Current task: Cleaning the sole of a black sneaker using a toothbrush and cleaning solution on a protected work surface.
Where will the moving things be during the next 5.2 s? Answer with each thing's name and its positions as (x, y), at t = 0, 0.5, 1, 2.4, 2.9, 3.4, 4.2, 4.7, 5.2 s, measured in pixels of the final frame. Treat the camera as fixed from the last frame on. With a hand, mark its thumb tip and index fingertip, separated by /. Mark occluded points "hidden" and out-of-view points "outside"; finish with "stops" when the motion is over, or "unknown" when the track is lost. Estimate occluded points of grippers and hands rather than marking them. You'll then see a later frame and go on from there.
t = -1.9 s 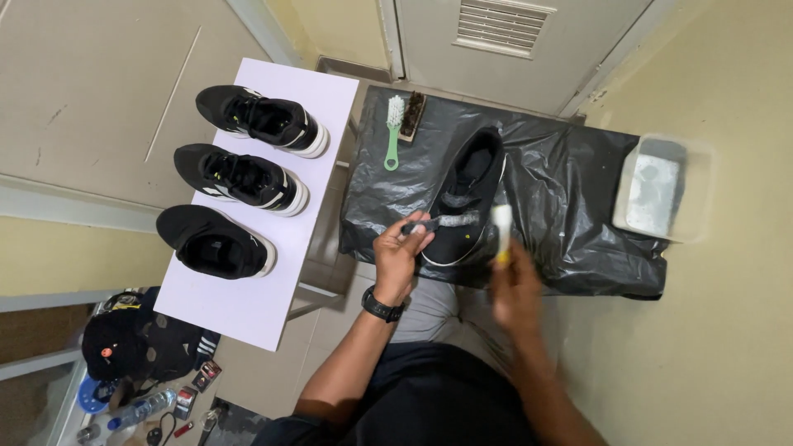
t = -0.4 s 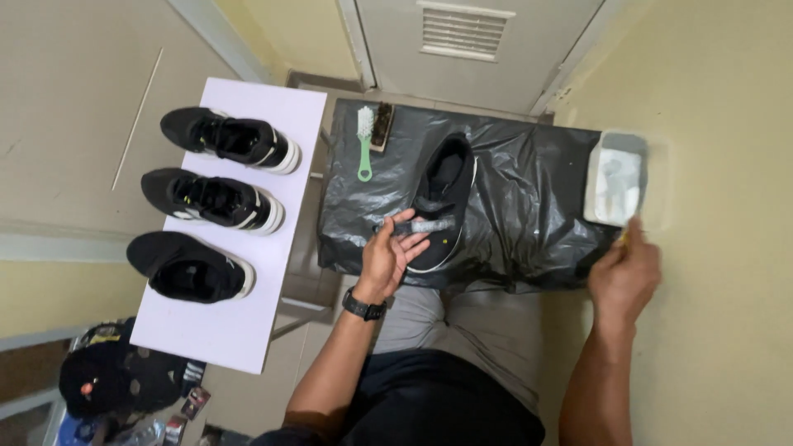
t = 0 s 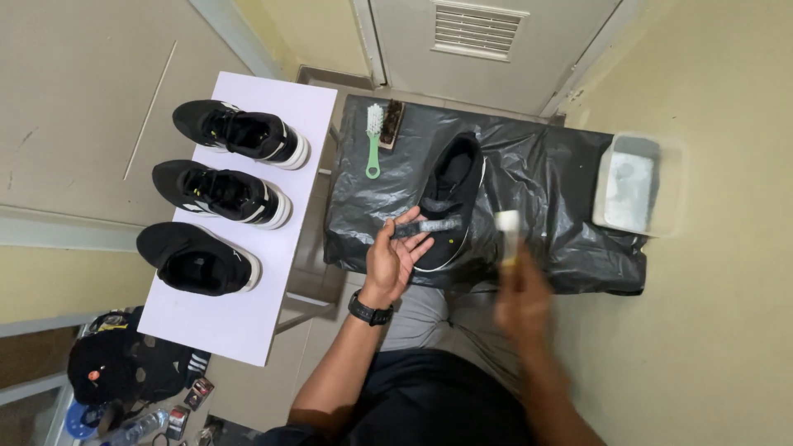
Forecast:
yellow and white toothbrush: (509, 255) (414, 270) (414, 265) (440, 257) (417, 266) (449, 258) (458, 255) (443, 258) (472, 252)
left hand: (387, 220)/(414, 209) (365, 229)/(414, 212) (387, 231)/(413, 212) (381, 233)/(412, 222) (378, 234)/(410, 221) (373, 235)/(409, 221) (369, 234)/(404, 218) (422, 228)/(421, 219) (412, 225)/(417, 220)
right hand: (511, 268)/(522, 241) (418, 284)/(410, 259) (415, 278)/(408, 251) (441, 265)/(438, 243) (422, 280)/(415, 258) (448, 267)/(447, 245) (459, 264)/(459, 240) (445, 268)/(443, 247) (471, 263)/(474, 240)

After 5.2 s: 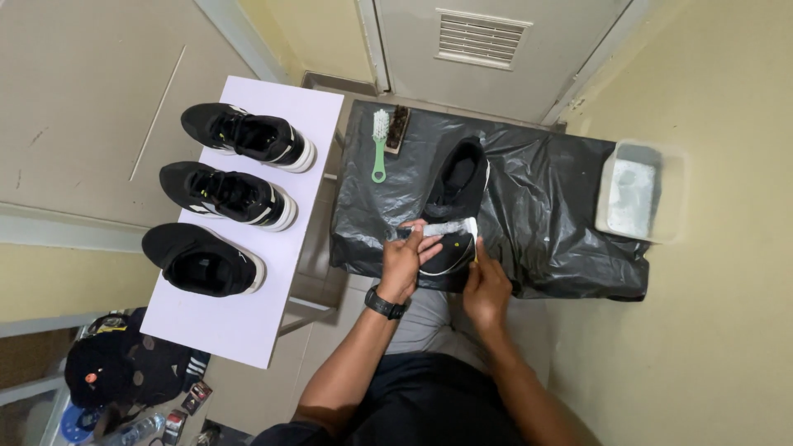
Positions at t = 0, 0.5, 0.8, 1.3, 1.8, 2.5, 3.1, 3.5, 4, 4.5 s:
yellow and white toothbrush: (477, 253) (449, 257) (424, 263) (460, 255) (433, 267) (451, 258) (430, 270) (452, 262) (434, 269) (428, 273)
left hand: (419, 226)/(423, 221) (392, 221)/(421, 218) (398, 225)/(426, 225) (390, 232)/(417, 219) (401, 236)/(417, 219) (400, 241)/(416, 223) stops
right hand: (476, 264)/(479, 241) (449, 269)/(450, 245) (425, 276)/(417, 255) (461, 267)/(459, 244) (434, 278)/(430, 254) (452, 271)/(450, 247) (434, 283)/(429, 260) (455, 274)/(453, 251) (433, 283)/(429, 258) (428, 286)/(423, 257)

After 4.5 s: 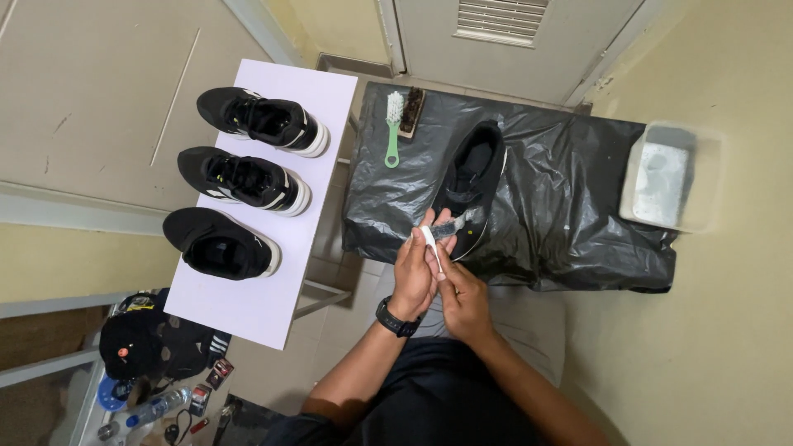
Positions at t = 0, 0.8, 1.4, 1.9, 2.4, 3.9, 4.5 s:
yellow and white toothbrush: (439, 261) (450, 260) (461, 247) (466, 248) (496, 238) (489, 242) (488, 249)
left hand: (414, 230)/(429, 210) (428, 234)/(430, 217) (434, 225)/(422, 206) (418, 218)/(436, 219) (423, 216)/(433, 213) (419, 209)/(433, 218) (434, 201)/(445, 204)
right hand: (438, 275)/(433, 245) (451, 271)/(446, 247) (462, 257)/(460, 231) (468, 255)/(464, 232) (497, 251)/(498, 226) (489, 252)/(490, 229) (496, 263)/(486, 235)

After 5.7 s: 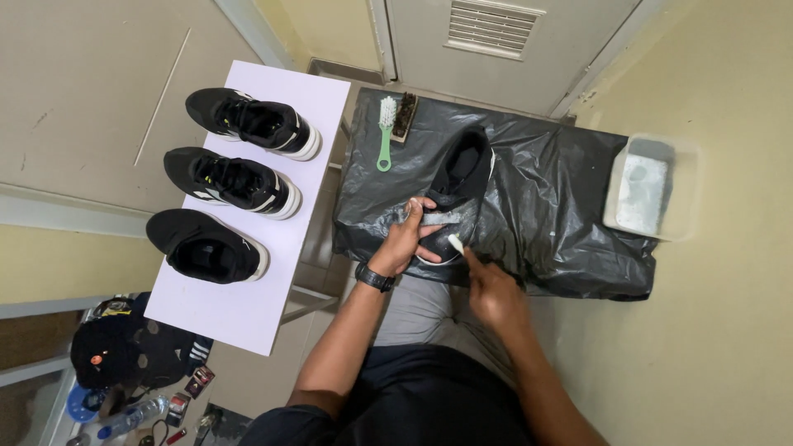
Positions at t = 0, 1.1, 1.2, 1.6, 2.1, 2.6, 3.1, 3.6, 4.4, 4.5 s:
yellow and white toothbrush: (472, 263) (684, 212) (683, 215) (686, 214) (686, 213) (682, 210) (684, 212) (658, 202) (669, 238) (641, 249)
left hand: (413, 198)/(434, 206) (416, 205)/(433, 214) (408, 202)/(425, 221) (405, 205)/(415, 198) (403, 207)/(416, 192) (408, 234)/(417, 198) (416, 229)/(420, 203) (407, 216)/(409, 201) (390, 208)/(418, 202) (389, 210)/(417, 202)
right hand: (478, 278)/(467, 252) (672, 225)/(697, 196) (672, 225)/(696, 200) (673, 226)/(700, 199) (672, 225)/(698, 199) (665, 221)/(695, 196) (668, 224)/(695, 196) (665, 222)/(670, 193) (666, 263)/(682, 230) (631, 270)/(649, 242)

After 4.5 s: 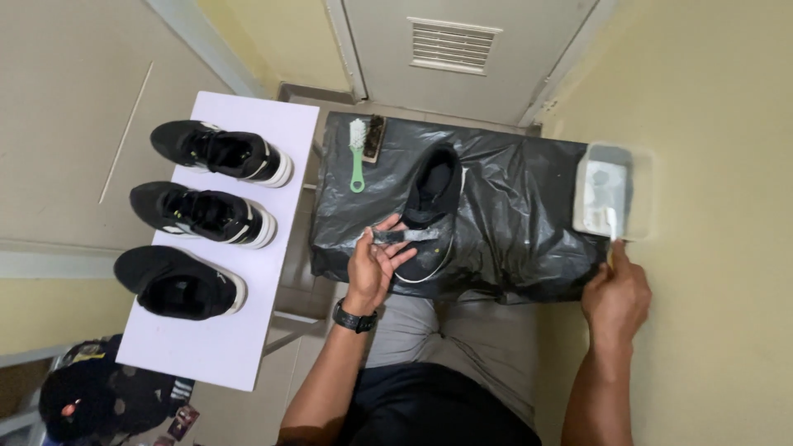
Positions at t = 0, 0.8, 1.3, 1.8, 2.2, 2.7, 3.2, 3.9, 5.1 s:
yellow and white toothbrush: (613, 248) (411, 271) (424, 265) (406, 278) (425, 266) (428, 266) (434, 267) (426, 265) (444, 258)
left hand: (368, 228)/(395, 218) (379, 244)/(397, 227) (382, 245)/(400, 229) (374, 244)/(398, 226) (372, 242)/(397, 229) (373, 241)/(396, 229) (385, 236)/(405, 227) (378, 237)/(403, 224) (376, 240)/(403, 229)
right hand: (606, 269)/(620, 241) (419, 290)/(410, 268) (430, 285)/(426, 262) (413, 293)/(406, 270) (430, 283)/(425, 263) (434, 282)/(430, 262) (436, 279)/(433, 260) (430, 279)/(427, 258) (449, 273)/(445, 252)

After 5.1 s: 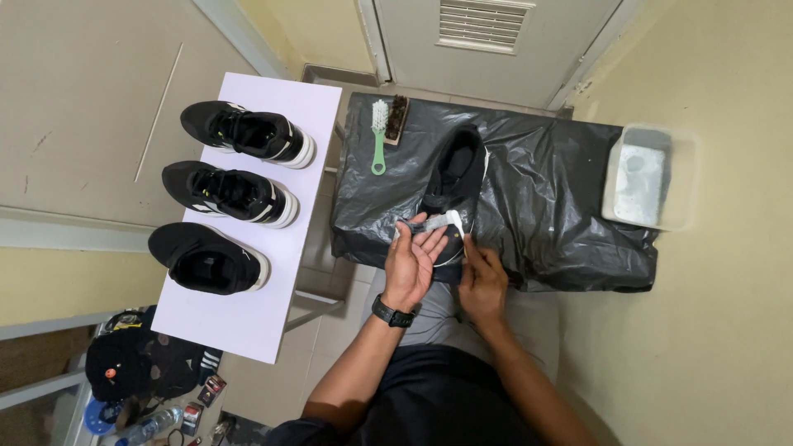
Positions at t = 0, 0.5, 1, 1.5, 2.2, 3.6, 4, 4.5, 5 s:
yellow and white toothbrush: (465, 244) (452, 251) (477, 245) (482, 249) (476, 252) (525, 250) (550, 249) (523, 247) (513, 250)
black sneaker with strap: (451, 196) (451, 195) (453, 196) (451, 196) (450, 196) (456, 198) (485, 208) (464, 221) (469, 233)
left hand: (396, 224)/(423, 214) (393, 223)/(421, 214) (394, 223)/(422, 215) (400, 217)/(417, 213) (400, 218)/(419, 213) (473, 209)/(466, 201) (482, 184)/(479, 177) (475, 175)/(472, 170) (500, 196)/(499, 192)
right hand: (469, 259)/(465, 238) (456, 264)/(453, 244) (480, 259)/(482, 237) (488, 267)/(483, 241) (485, 271)/(477, 245) (517, 263)/(529, 243) (540, 261)/(553, 244) (518, 262)/(525, 243) (505, 266)/(514, 246)

